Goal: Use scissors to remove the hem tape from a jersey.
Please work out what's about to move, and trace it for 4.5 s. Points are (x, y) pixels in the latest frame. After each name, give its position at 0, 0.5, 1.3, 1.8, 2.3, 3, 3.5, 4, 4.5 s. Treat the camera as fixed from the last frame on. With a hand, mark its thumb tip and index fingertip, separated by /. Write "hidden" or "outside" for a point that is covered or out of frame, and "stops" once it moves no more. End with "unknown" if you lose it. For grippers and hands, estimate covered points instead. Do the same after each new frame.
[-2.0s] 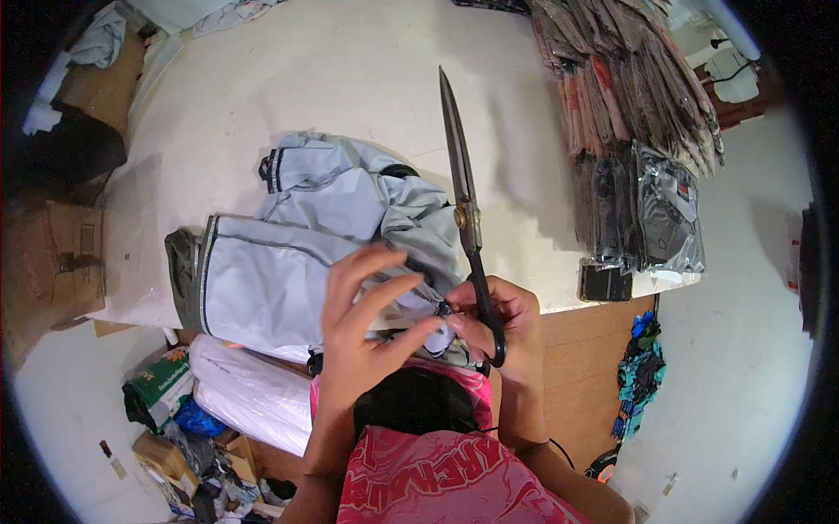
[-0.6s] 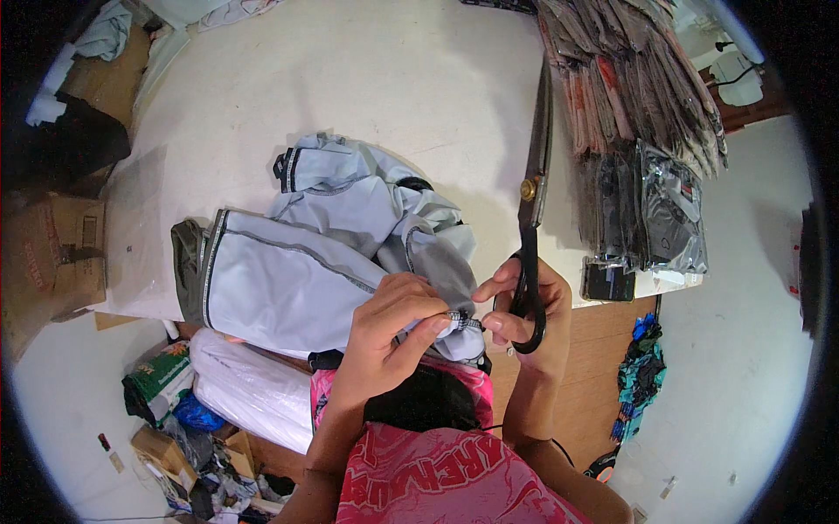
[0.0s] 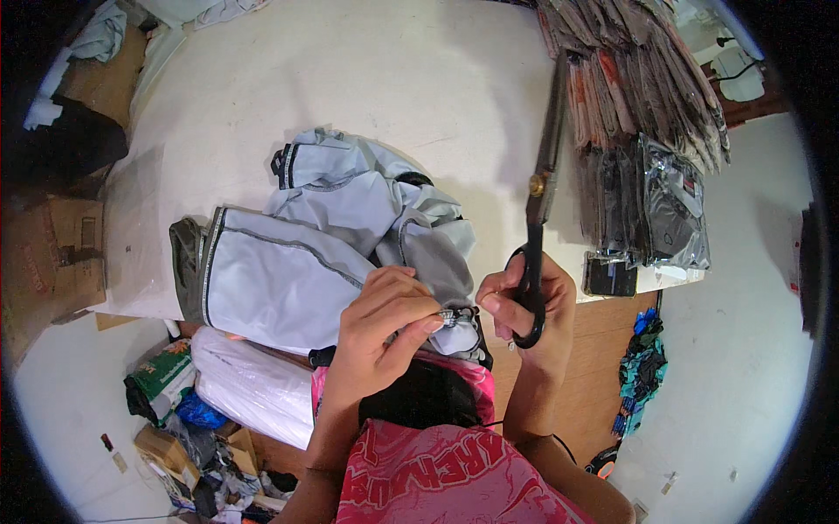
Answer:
large black-handled tailor scissors: (539, 194) (502, 197) (532, 211) (474, 370) (468, 378) (466, 378) (463, 379) (474, 373) (505, 275)
light grey inside-out jersey: (338, 246) (342, 245) (346, 243) (311, 247) (305, 253) (297, 256) (298, 253) (298, 255) (308, 253)
left hand: (441, 321)/(436, 314) (445, 324)/(438, 315) (454, 313)/(436, 292) (413, 272)/(392, 270) (418, 272)/(389, 273) (422, 281)/(380, 292) (418, 282)/(384, 295) (416, 281)/(382, 294) (426, 301)/(408, 294)
right hand: (484, 303)/(510, 282) (462, 320)/(483, 294) (520, 314)/(517, 307) (518, 438)/(480, 414) (531, 434)/(494, 414) (521, 432)/(490, 413) (512, 434)/(483, 413) (509, 431)/(483, 411) (489, 362)/(494, 351)

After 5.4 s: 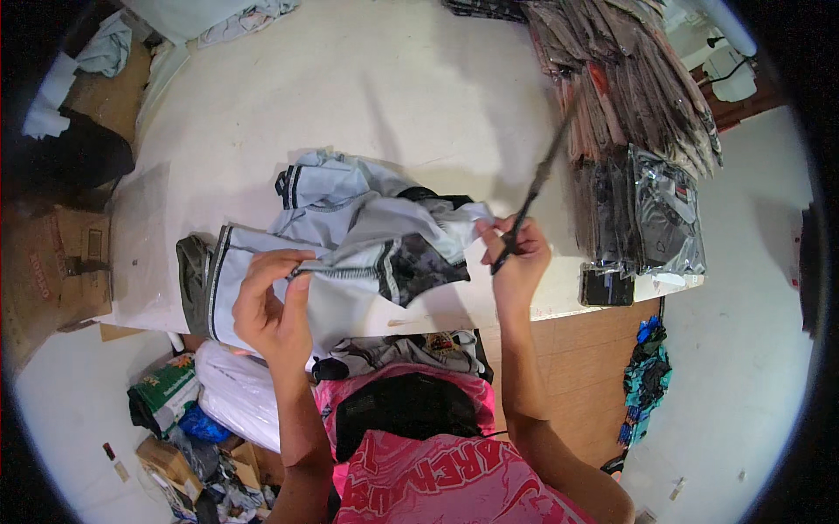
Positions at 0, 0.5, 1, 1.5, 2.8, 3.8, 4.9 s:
large black-handled tailor scissors: (536, 187) (601, 222) (567, 239) (532, 235) (483, 254) (504, 290) (513, 263)
light grey inside-out jersey: (347, 242) (373, 254) (362, 243) (339, 210) (316, 232) (318, 237) (312, 253)
left hand: (309, 272)/(292, 263) (421, 318)/(415, 287) (353, 235)/(329, 201) (413, 270)/(406, 239) (427, 308)/(421, 277) (401, 313)/(400, 297) (423, 339)/(403, 301)
right hand: (482, 225)/(497, 231) (547, 241)/(559, 248) (526, 279)/(534, 280) (492, 277)/(502, 282) (439, 314)/(458, 317) (445, 339)/(463, 344) (442, 332)/(474, 332)

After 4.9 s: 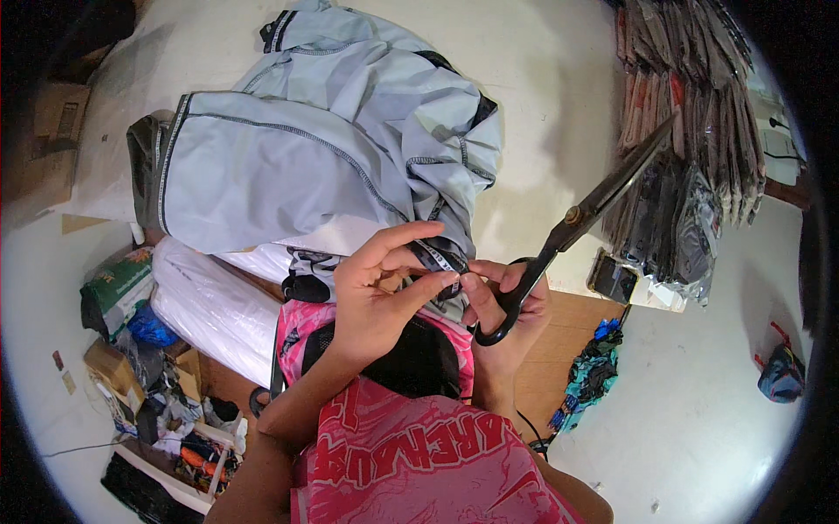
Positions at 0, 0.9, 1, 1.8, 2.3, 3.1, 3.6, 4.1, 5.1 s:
large black-handled tailor scissors: (573, 225) (571, 213) (562, 213) (543, 201) (585, 207) (543, 207) (567, 211) (540, 203) (461, 336)
left hand: (443, 280)/(433, 228) (443, 296)/(435, 235) (444, 295)/(434, 233) (442, 290)/(433, 230) (423, 277)/(425, 240) (435, 286)/(434, 249) (433, 281)/(433, 250) (450, 280)/(454, 262) (428, 244)/(428, 233)
right hand: (469, 279)/(504, 288) (487, 279)/(520, 287) (483, 280)/(516, 287) (464, 278)/(499, 277) (511, 253)/(541, 262) (470, 281)/(499, 282) (491, 276)/(518, 281) (468, 277)/(490, 278) (462, 429)/(468, 410)

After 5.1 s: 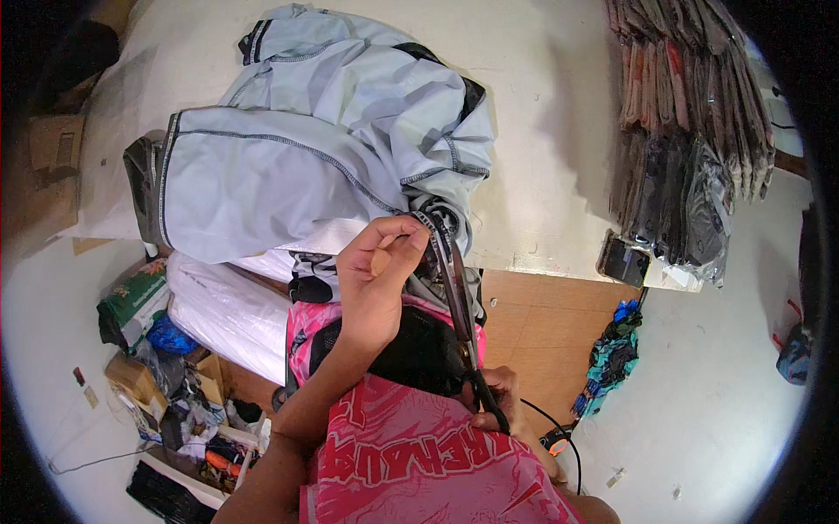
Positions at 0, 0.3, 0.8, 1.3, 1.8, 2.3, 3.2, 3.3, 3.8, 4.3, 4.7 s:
large black-handled tailor scissors: (464, 330) (465, 330) (479, 331) (545, 160) (542, 166) (469, 134) (527, 137) (530, 127) (529, 141) (520, 141) (521, 140)
light grey inside-out jersey: (330, 143) (330, 143) (328, 142) (324, 137) (324, 137) (322, 127) (458, 69) (450, 66) (433, 76) stops
left hand: (418, 240)/(417, 228) (414, 242)/(413, 234) (409, 246)/(409, 240) (456, 303)/(457, 295) (363, 215)/(356, 213) (285, 129)/(250, 104) (287, 142)/(287, 127) (274, 145)/(273, 140) (358, 159)/(353, 134) (351, 155)/(349, 144) (339, 154)/(336, 147)
right hand: (467, 425)/(475, 405) (467, 419)/(478, 402) (476, 408)/(487, 405) (505, 209)/(506, 228) (496, 221)/(503, 233) (433, 186)/(442, 185) (485, 180)/(497, 166) (491, 170)/(495, 163) (490, 181)/(488, 186) (484, 184)/(483, 189) (483, 183)/(483, 189)

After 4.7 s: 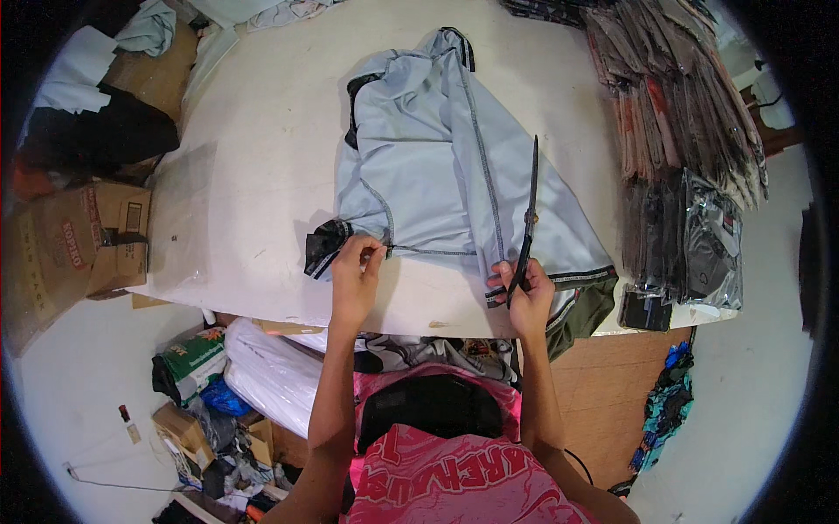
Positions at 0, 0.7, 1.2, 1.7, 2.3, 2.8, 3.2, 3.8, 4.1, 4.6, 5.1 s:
large black-handled tailor scissors: (531, 220) (524, 219) (523, 219) (523, 219) (524, 219) (508, 270) (484, 315) (506, 318) (507, 320) (517, 315) (534, 292)
light grey inside-out jersey: (452, 177) (448, 181) (449, 181) (444, 183) (444, 185) (438, 186) (442, 200) (433, 211) (433, 214) (432, 217) (425, 214)
left hand: (382, 251)/(379, 245) (389, 253)/(385, 248) (383, 261)/(378, 256) (388, 256)/(388, 248) (382, 260)/(378, 254) (390, 258)/(388, 250) (404, 245)/(408, 240) (420, 248)/(420, 241) (422, 250)/(423, 243) (422, 252)/(421, 243) (381, 255)/(378, 250)
right hand: (503, 264)/(505, 269) (499, 265)/(502, 268) (499, 265)/(503, 269) (499, 266)/(502, 270) (501, 266)/(503, 271) (492, 328)/(505, 331) (470, 381)/(489, 368) (484, 368)/(521, 365) (486, 368)/(525, 367) (494, 364)/(520, 361) (504, 346)/(527, 354)

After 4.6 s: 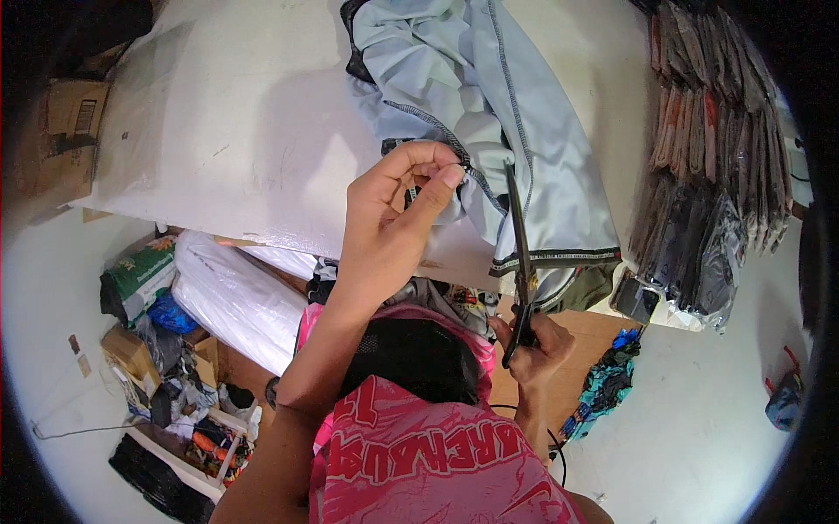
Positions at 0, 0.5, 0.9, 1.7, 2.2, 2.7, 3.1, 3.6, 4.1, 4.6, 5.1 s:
large black-handled tailor scissors: (524, 272) (547, 251) (536, 188) (586, 165) (580, 164) (580, 162) (583, 163) (587, 189) (595, 190) (590, 189) (591, 180)
light grey inside-out jersey: (488, 136) (472, 131) (450, 123) (461, 110) (463, 106) (460, 106) (457, 109) (462, 107) (436, 94) (371, 71) (375, 72)
left hand: (457, 177)/(455, 165) (395, 168)/(392, 161) (465, 172)/(463, 146) (477, 142)/(474, 130) (464, 114)/(464, 107) (437, 98)/(435, 93) (201, 154)/(192, 149) (330, 189)/(304, 147) (292, 62)/(285, 25) (345, 213)/(320, 172) (356, 212)/(344, 180)
right hand: (490, 322)/(517, 323) (502, 303)/(523, 316) (487, 232)/(514, 244) (539, 196)/(550, 200) (533, 200)/(548, 199) (534, 200)/(547, 199) (539, 197)/(549, 204) (540, 229)/(542, 243) (560, 230)/(563, 238) (563, 229)/(575, 225) (457, 241)/(475, 218)

